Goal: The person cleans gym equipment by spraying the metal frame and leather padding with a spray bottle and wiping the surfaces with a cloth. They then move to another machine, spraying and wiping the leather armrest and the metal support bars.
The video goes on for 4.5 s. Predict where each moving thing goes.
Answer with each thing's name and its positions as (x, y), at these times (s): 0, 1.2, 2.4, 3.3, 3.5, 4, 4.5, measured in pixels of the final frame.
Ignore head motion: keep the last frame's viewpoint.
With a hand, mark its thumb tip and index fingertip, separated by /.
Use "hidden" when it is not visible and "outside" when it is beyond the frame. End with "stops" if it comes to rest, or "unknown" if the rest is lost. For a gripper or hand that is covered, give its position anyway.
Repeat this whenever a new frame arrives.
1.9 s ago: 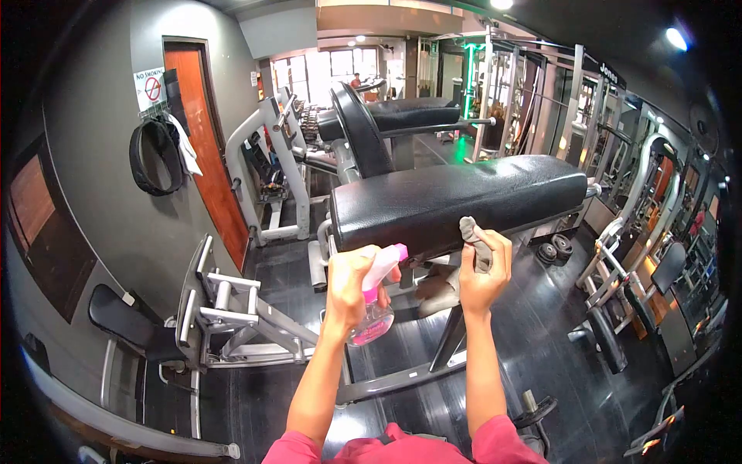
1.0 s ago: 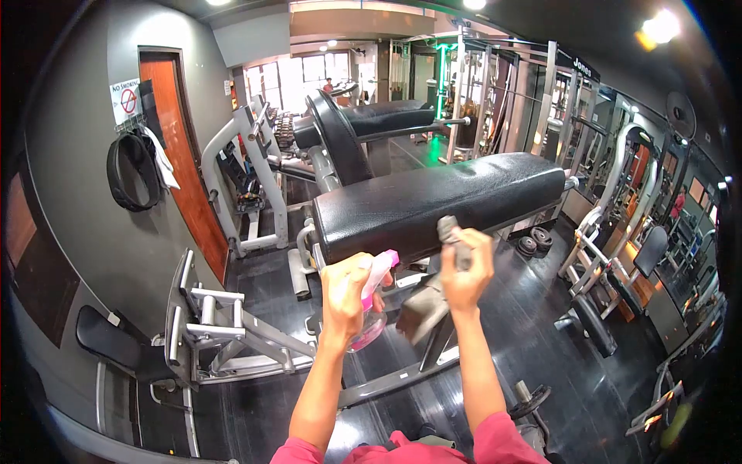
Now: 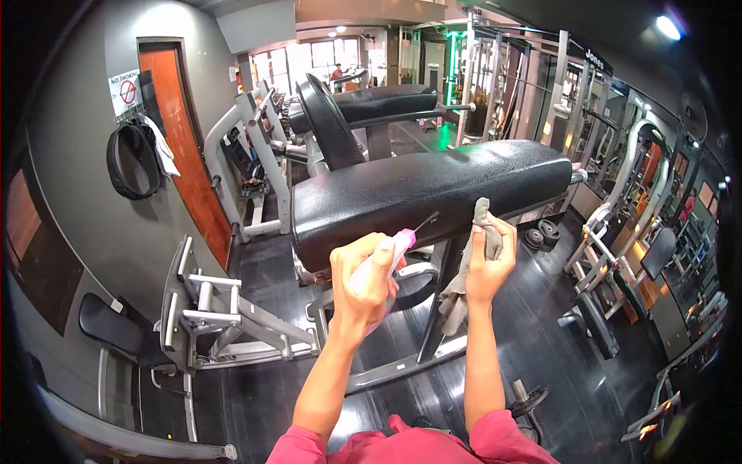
clear spray bottle with pink nozzle: (383, 278) (383, 295) (404, 287) (450, 261) (454, 259) (447, 264) (448, 268)
gray cleaning cloth: (478, 252) (448, 250) (486, 247) (520, 241) (504, 221) (503, 217) (483, 232)
left hand: (387, 238)/(400, 265) (393, 249)/(409, 268) (409, 244)/(423, 263) (462, 219)/(462, 239) (458, 215)/(461, 237) (452, 223)/(458, 244) (450, 224)/(461, 243)
right hand: (477, 228)/(484, 218) (435, 237)/(443, 225) (496, 212)/(503, 202) (527, 203)/(531, 193) (492, 207)/(499, 193) (489, 205)/(495, 190) (472, 225)/(479, 213)

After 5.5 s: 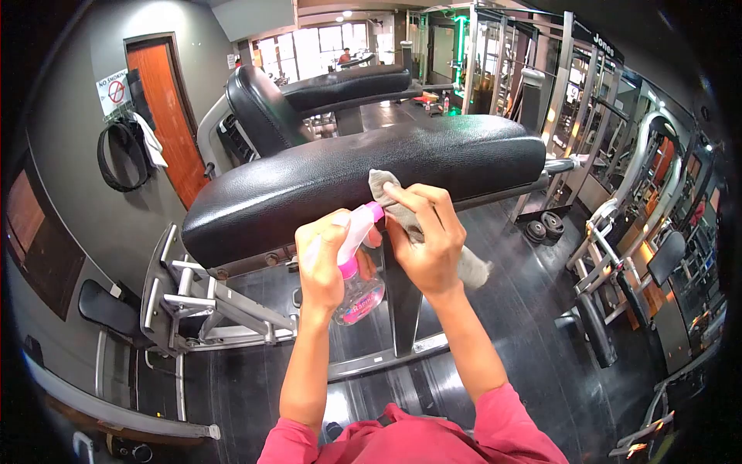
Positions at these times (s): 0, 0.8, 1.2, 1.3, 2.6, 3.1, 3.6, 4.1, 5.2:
clear spray bottle with pink nozzle: (351, 268) (361, 270) (366, 270) (367, 268) (398, 256) (403, 255) (422, 247) (436, 239) (465, 234)
gray cleaning cloth: (409, 220) (465, 186) (474, 202) (448, 210) (504, 196) (510, 201) (495, 197) (498, 189) (520, 210)
left hand: (340, 217)/(372, 238) (348, 219)/(380, 239) (353, 220)/(385, 244) (353, 219)/(387, 242) (385, 210)/(411, 230) (393, 209)/(414, 228) (414, 202)/(432, 219) (429, 194)/(446, 211) (469, 190)/(473, 213)
right hand: (397, 213)/(396, 189) (456, 173)/(459, 152) (461, 190)/(466, 171) (435, 201)/(440, 181) (498, 176)/(503, 157) (512, 175)/(518, 154) (482, 192)/(496, 174) (485, 178)/(490, 156) (522, 182)/(528, 165)

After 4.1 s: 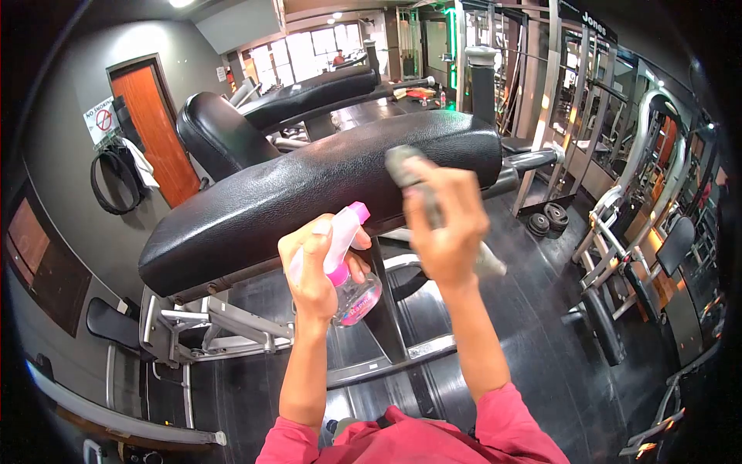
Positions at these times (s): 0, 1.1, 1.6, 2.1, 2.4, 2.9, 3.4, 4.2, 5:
clear spray bottle with pink nozzle: (341, 273) (377, 265) (396, 260) (394, 273) (427, 274) (453, 257) (446, 256) (440, 253) (429, 275)
gray cleaning cloth: (429, 203) (471, 223) (477, 229) (472, 247) (511, 252) (514, 225) (506, 211) (484, 225) (445, 242)
left hand: (322, 225)/(361, 236) (370, 214)/(397, 235) (402, 218)/(419, 233) (409, 232)/(421, 248) (449, 244)/(450, 250) (468, 218)/(467, 234) (456, 214)/(454, 235) (447, 219)/(447, 228) (426, 236)/(430, 249)
right hand: (414, 191)/(414, 164) (474, 187)/(478, 165) (487, 195)/(496, 175) (484, 207)/(494, 187) (525, 221)/(535, 212) (515, 206)/(523, 194) (503, 202)/(511, 186) (475, 218)/(485, 202) (425, 239)/(435, 222)

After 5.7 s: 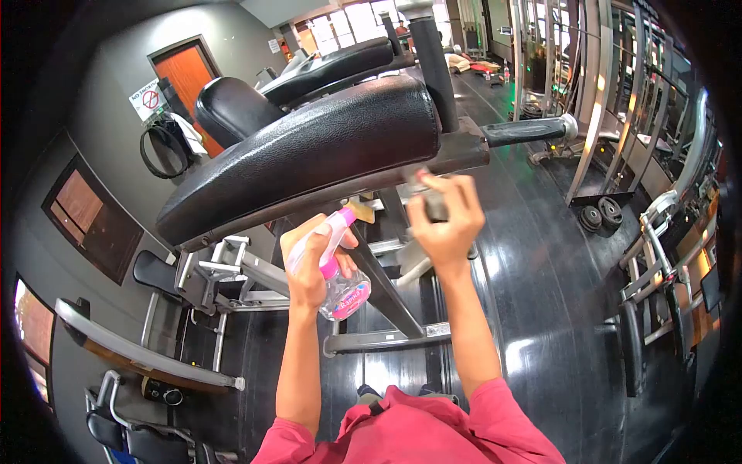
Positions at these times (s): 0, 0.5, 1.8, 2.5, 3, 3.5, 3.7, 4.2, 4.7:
clear spray bottle with pink nozzle: (332, 268) (306, 272) (225, 282) (195, 285) (189, 289) (183, 289) (186, 289) (184, 289) (177, 291)
gray cleaning cloth: (428, 211) (405, 216) (293, 246) (263, 257) (243, 258) (224, 268) (223, 262) (211, 259) (199, 265)
left hand: (321, 225)/(349, 239) (288, 231)/(319, 238) (206, 255)/(235, 256) (183, 263)/(206, 266) (181, 265)/(197, 273) (171, 265)/(191, 272) (172, 267)/(195, 269) (171, 267)/(192, 268) (166, 270)/(183, 272)
right hand: (416, 195)/(422, 181) (399, 196)/(401, 178) (289, 235)/(287, 223) (263, 237)/(264, 228) (242, 249)/(240, 238) (223, 262)/(220, 252) (219, 255)/(215, 244) (210, 259)/(204, 248) (198, 258)/(193, 245)

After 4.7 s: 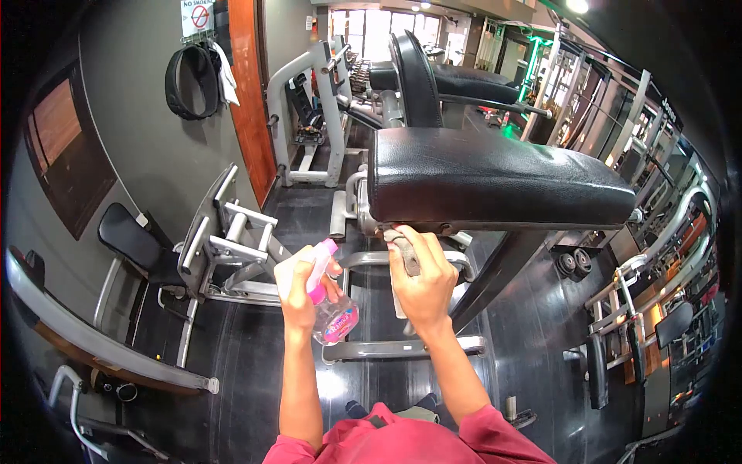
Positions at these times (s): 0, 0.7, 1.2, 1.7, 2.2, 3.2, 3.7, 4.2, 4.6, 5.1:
clear spray bottle with pink nozzle: (321, 295) (315, 298) (330, 293) (366, 288) (428, 299) (501, 285) (493, 288) (495, 287) (490, 293) (486, 299)
gray cleaning cloth: (403, 260) (388, 271) (415, 263) (448, 257) (488, 306) (530, 253) (532, 251) (522, 249) (529, 256) (508, 281)
left hand: (305, 256)/(332, 264) (296, 259)/(324, 268) (316, 254)/(342, 267) (362, 250)/(383, 264) (435, 266)/(444, 280) (507, 259)/(505, 264) (496, 260)/(495, 266) (498, 259)/(497, 270) (493, 266)/(492, 277) (488, 274)/(487, 279)
right hand: (394, 247)/(401, 227) (381, 261)/(382, 245) (404, 256)/(411, 242) (443, 249)/(455, 241) (504, 285)/(510, 276) (526, 252)/(536, 240) (527, 250)/(536, 239) (514, 257)/(525, 241) (526, 262)/(532, 246) (504, 283)/(509, 269)

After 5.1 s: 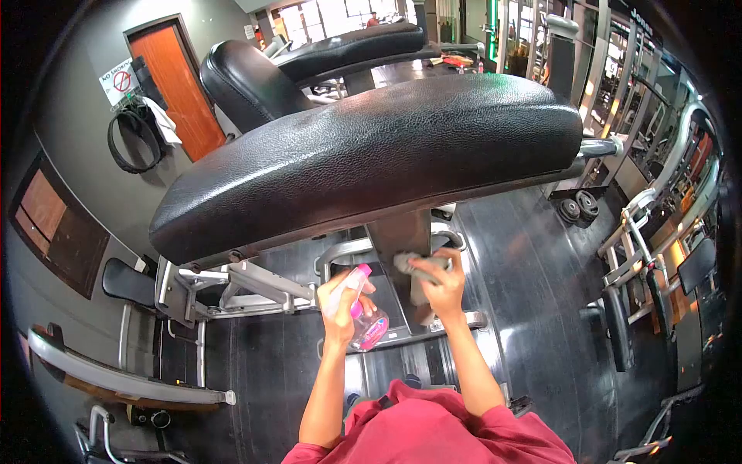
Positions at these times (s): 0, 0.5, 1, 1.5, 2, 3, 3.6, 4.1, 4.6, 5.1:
clear spray bottle with pink nozzle: (358, 310) (362, 315) (371, 324) (370, 322) (369, 318) (342, 322) (346, 322) (353, 323) (363, 323) (366, 328)
gray cleaning cloth: (420, 274) (408, 290) (412, 286) (419, 278) (416, 287) (398, 300) (420, 298) (410, 315) (415, 318) (408, 318)
left hand: (347, 283)/(367, 283) (367, 316)/(364, 300) (366, 315)/(376, 309) (361, 310)/(374, 308) (357, 298)/(372, 304) (331, 300)/(350, 306) (342, 299)/(356, 308) (349, 301)/(362, 309) (361, 303)/(370, 312) (365, 306)/(374, 315)
right hand: (419, 276)/(413, 260) (404, 299)/(397, 287) (409, 290)/(411, 277) (417, 283)/(428, 270) (408, 295)/(418, 281) (396, 304)/(399, 294) (425, 296)/(432, 295) (426, 308)/(423, 306) (418, 315)/(423, 316) (426, 310)/(430, 310)

